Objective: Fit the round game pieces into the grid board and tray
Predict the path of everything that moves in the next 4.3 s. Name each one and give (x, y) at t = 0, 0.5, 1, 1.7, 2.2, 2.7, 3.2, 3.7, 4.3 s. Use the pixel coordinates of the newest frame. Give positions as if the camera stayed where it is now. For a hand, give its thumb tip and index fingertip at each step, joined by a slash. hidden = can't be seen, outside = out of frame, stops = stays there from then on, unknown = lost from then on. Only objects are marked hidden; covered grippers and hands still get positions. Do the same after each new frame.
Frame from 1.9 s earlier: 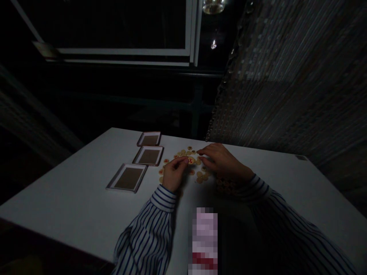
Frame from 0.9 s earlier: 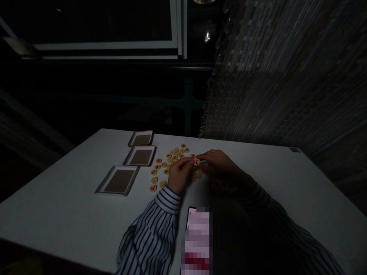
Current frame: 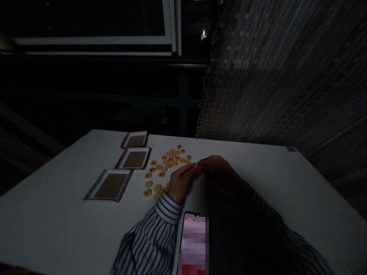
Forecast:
round wooden game piece with red character: (196, 166) (197, 168) (201, 164) (216, 159) (218, 165) hidden hidden hidden hidden
left hand: (196, 169)/(196, 164) (194, 168)/(195, 164) (197, 173)/(198, 169) (209, 189)/(212, 182) (210, 190)/(210, 182) (209, 192)/(210, 183) stops
right hand: (199, 167)/(198, 166) (198, 173)/(195, 167) (203, 169)/(201, 162) (218, 162)/(216, 158) (220, 169)/(217, 164) (217, 170)/(216, 168) stops

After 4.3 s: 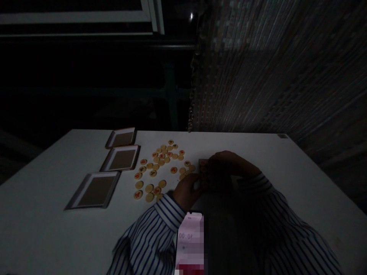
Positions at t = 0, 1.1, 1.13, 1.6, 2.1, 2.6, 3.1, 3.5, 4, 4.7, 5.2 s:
left hand: (202, 188)/(204, 178) (203, 187)/(203, 178) (203, 187)/(203, 178) (203, 187)/(204, 178) (202, 188)/(204, 178) (203, 188)/(204, 178) (202, 188)/(203, 178) (201, 188)/(203, 177) (202, 188)/(203, 178) (203, 186)/(203, 177) (197, 180)/(198, 174)
right hand: (212, 165)/(210, 164) (205, 168)/(206, 165) (205, 168)/(206, 165) (206, 166)/(209, 163) (205, 168)/(206, 165) (205, 169)/(205, 165) (210, 166)/(211, 163) (214, 165)/(212, 161) (212, 165)/(212, 162) (216, 159)/(213, 156) (217, 153)/(213, 148)

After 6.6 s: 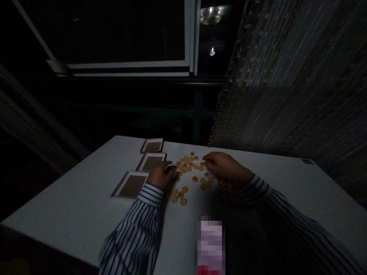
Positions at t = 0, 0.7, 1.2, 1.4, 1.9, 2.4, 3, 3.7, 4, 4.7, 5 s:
round wooden game piece with red character: hidden hidden hidden hidden (178, 162) (178, 161) (178, 158) (188, 159) (192, 160) (202, 166) (206, 169)
left hand: (174, 170)/(172, 163) (174, 166)/(176, 161) (176, 166)/(177, 158) (176, 166)/(178, 158) (176, 165)/(179, 159) (177, 163)/(178, 157) (179, 160)/(178, 154) (188, 163)/(187, 155) (193, 164)/(193, 157) (206, 170)/(203, 165) (211, 173)/(208, 169)
right hand: (207, 162)/(203, 160) (188, 161)/(185, 163) (184, 163)/(180, 163) (183, 163)/(180, 164) (182, 164)/(178, 164) (183, 163)/(177, 162) (188, 158)/(182, 155) (192, 159)/(188, 158) (196, 160)/(192, 159) (207, 167)/(201, 165) (212, 172)/(206, 168)

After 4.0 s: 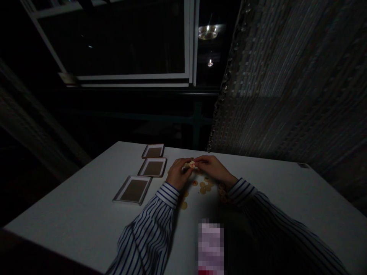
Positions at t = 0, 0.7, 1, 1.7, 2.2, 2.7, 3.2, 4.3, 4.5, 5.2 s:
round wooden game piece with red character: (192, 164) (201, 170) (205, 172) (214, 180) (216, 181) (217, 182) (222, 181) (236, 177) (236, 178) (237, 182)
left hand: (193, 168)/(192, 161) (205, 173)/(202, 169) (210, 176)/(207, 173) (214, 179)/(213, 178) (213, 182)/(214, 178) (215, 182)/(216, 180) (218, 190)/(218, 184) (222, 205)/(223, 192) stops
right hand: (195, 164)/(192, 163) (205, 171)/(200, 168) (211, 175)/(205, 171) (217, 180)/(213, 179) (219, 181)/(215, 180) (219, 187)/(213, 180) (225, 185)/(221, 180) (239, 181)/(235, 174) (238, 182)/(234, 177) (237, 185)/(234, 180)

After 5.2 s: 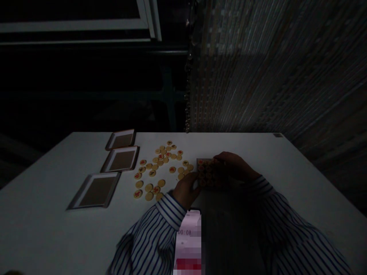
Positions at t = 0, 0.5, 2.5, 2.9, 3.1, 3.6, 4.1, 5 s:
left hand: (200, 187)/(202, 174) (200, 187)/(203, 174) (200, 188)/(202, 175) (201, 188)/(203, 175) (201, 188)/(203, 175) (201, 187)/(203, 175) (200, 188)/(203, 175) (185, 160)/(185, 159)
right hand: (217, 164)/(214, 159) (218, 165)/(214, 161) (217, 165)/(214, 161) (214, 168)/(210, 163) (213, 169)/(209, 164) (215, 165)/(212, 161) (218, 166)/(215, 162) (221, 151)/(216, 149)

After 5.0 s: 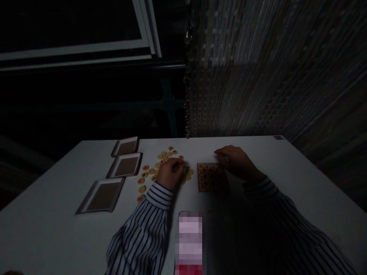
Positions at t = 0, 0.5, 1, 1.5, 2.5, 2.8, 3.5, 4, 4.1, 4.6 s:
round wooden game piece with red character: (181, 157) hidden hidden hidden (191, 148) (200, 150) (204, 153) stops
left hand: (184, 165)/(184, 164) (183, 155)/(180, 150) (184, 157)/(181, 153) (184, 158)/(181, 155) (193, 149)/(191, 142) (202, 152)/(201, 144) (207, 155)/(204, 151) (208, 153)/(205, 154) stops
right hand: (219, 156)/(215, 153) (212, 151)/(208, 147) (213, 151)/(210, 147) (213, 153)/(209, 149) (212, 151)/(208, 148) (209, 151)/(205, 149) (209, 152)/(204, 152) stops

